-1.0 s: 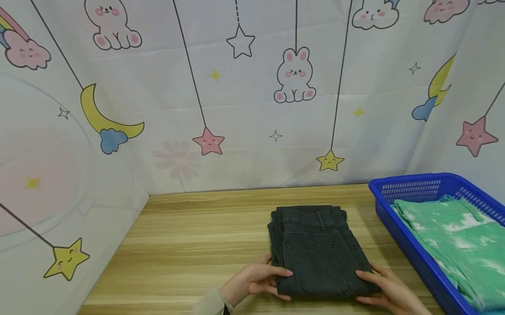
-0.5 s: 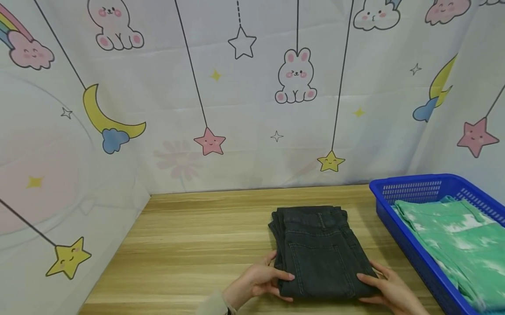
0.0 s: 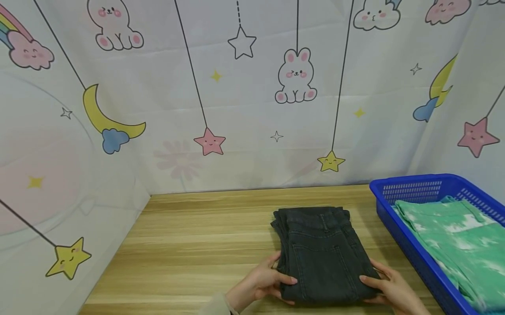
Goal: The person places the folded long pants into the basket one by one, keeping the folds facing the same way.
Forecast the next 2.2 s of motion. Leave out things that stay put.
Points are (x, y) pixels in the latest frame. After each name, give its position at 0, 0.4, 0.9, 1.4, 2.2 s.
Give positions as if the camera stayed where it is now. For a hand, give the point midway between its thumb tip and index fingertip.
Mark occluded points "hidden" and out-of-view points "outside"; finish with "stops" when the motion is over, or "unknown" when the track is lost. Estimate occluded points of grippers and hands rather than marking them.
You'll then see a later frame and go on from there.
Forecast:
folded black jeans: (324, 254) (327, 255) (331, 252) (338, 247) (355, 243)
left hand: (287, 263) (291, 263) (294, 262) (300, 259) (314, 256)
right hand: (356, 265) (358, 265) (365, 260) (374, 254) (394, 250)

